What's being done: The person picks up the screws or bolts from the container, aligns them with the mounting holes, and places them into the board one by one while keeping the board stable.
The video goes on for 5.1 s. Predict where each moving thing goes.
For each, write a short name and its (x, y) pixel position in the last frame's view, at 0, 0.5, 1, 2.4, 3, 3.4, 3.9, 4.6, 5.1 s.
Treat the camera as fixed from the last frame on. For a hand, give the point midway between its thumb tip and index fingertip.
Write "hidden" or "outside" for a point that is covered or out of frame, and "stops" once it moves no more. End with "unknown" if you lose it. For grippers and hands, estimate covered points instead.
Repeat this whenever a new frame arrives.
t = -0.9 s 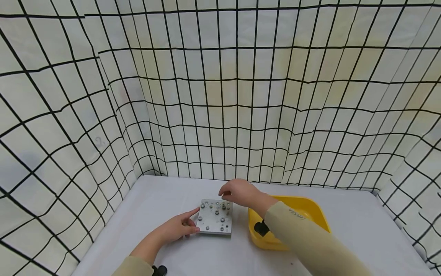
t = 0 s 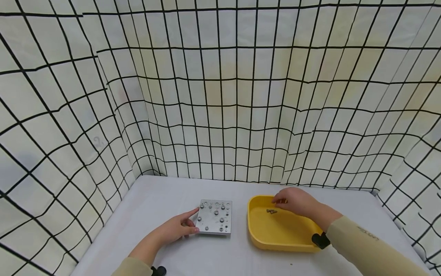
small metal screw: (273, 212) (273, 212) hidden (273, 211) (277, 209) (270, 204) (244, 195) (214, 196) (207, 200)
right hand: (265, 205) (264, 212) (264, 214) (266, 212) (268, 208) (261, 202) (236, 194) (205, 195) (199, 200)

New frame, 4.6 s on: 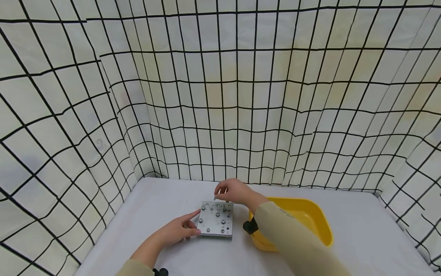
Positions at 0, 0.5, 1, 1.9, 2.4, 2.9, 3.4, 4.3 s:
small metal screw: (215, 198) (208, 202) stops
right hand: (207, 196) (201, 201) (200, 202) (212, 193) (246, 197) (260, 202) (262, 212) (264, 215)

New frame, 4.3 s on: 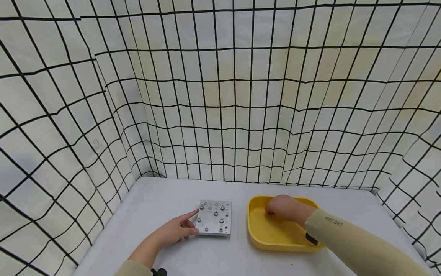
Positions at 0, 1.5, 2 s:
small metal screw: (270, 214) (251, 196) hidden
right hand: (262, 214) (242, 196) unknown

